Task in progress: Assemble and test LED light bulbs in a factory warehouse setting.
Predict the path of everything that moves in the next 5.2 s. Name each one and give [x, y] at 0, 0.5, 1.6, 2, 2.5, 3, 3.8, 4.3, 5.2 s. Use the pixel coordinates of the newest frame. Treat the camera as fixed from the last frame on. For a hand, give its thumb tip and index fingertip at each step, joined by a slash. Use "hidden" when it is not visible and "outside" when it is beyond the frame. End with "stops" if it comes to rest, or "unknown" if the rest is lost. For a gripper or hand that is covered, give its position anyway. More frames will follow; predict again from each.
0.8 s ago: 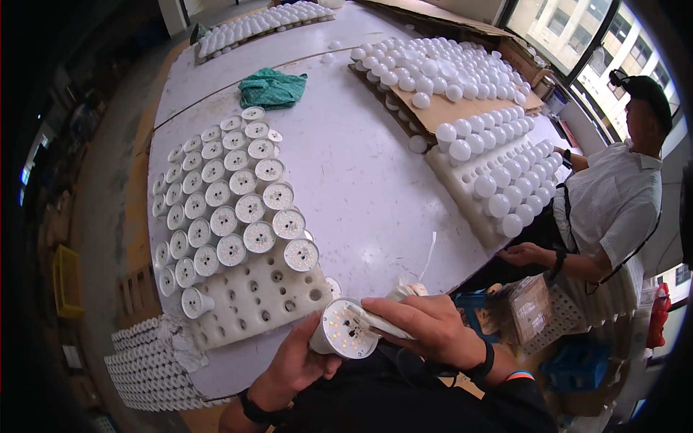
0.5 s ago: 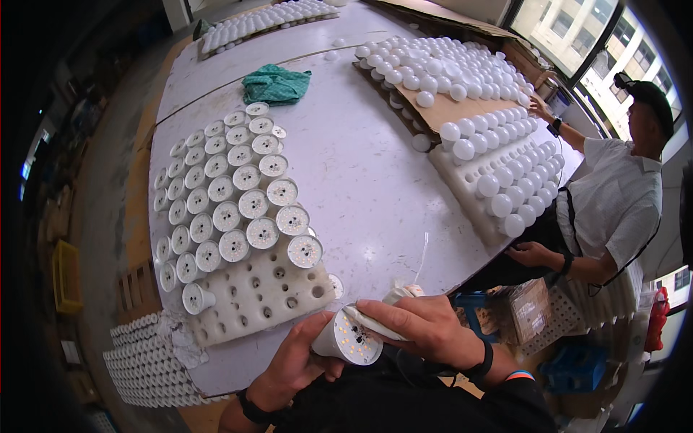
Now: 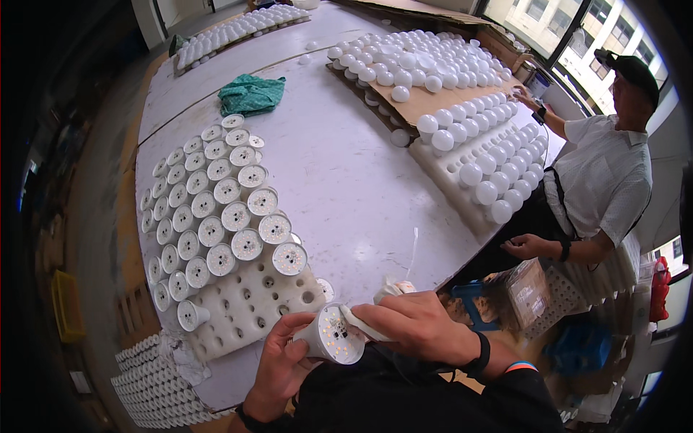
white LED bulb body: [332, 333] [326, 336] [551, 148] stops
white glue piping bag: [372, 320] [385, 327] [430, 251] [382, 280] [312, 297] [347, 300] [413, 283] [461, 253] [421, 244]
white LED bulb body: [192, 315] [192, 315] [192, 315] [192, 315] [192, 315] [192, 315] [195, 320] [226, 320] [312, 313]
left hand: [301, 340]/[313, 315] [307, 354]/[308, 347] [406, 239]/[415, 239] [396, 330]/[389, 287] [328, 329]/[322, 309] [223, 344]/[220, 334] [196, 321]/[192, 312] [231, 286]/[263, 292] [285, 309]/[319, 314]
right hand: [376, 327]/[361, 309] [375, 336]/[378, 322] [437, 250]/[421, 250] [377, 225]/[352, 235] [280, 326]/[292, 265] [313, 308]/[325, 272] [393, 293]/[391, 263] [468, 240]/[440, 231] [412, 255]/[397, 236]

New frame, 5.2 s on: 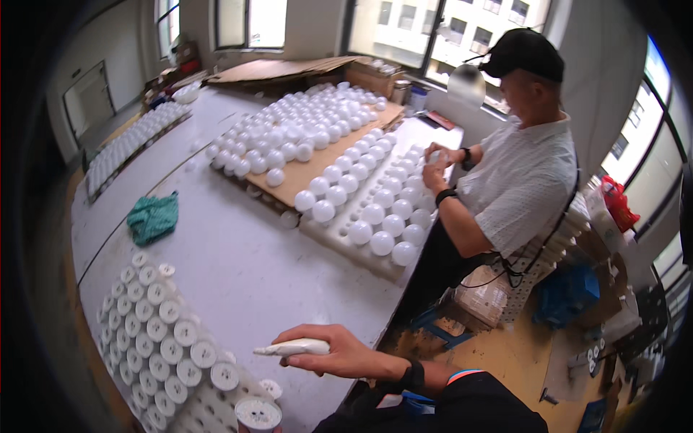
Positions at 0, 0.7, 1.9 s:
white glue piping bag: [300, 347] [283, 414] [285, 417]
white LED bulb body: [258, 416] outside [265, 430]
left hand: [238, 417]/[267, 413] [238, 426]/[274, 427] outside/[255, 416]
right hand: [293, 361]/[279, 347] [290, 419]/[262, 408] [291, 422]/[275, 410]

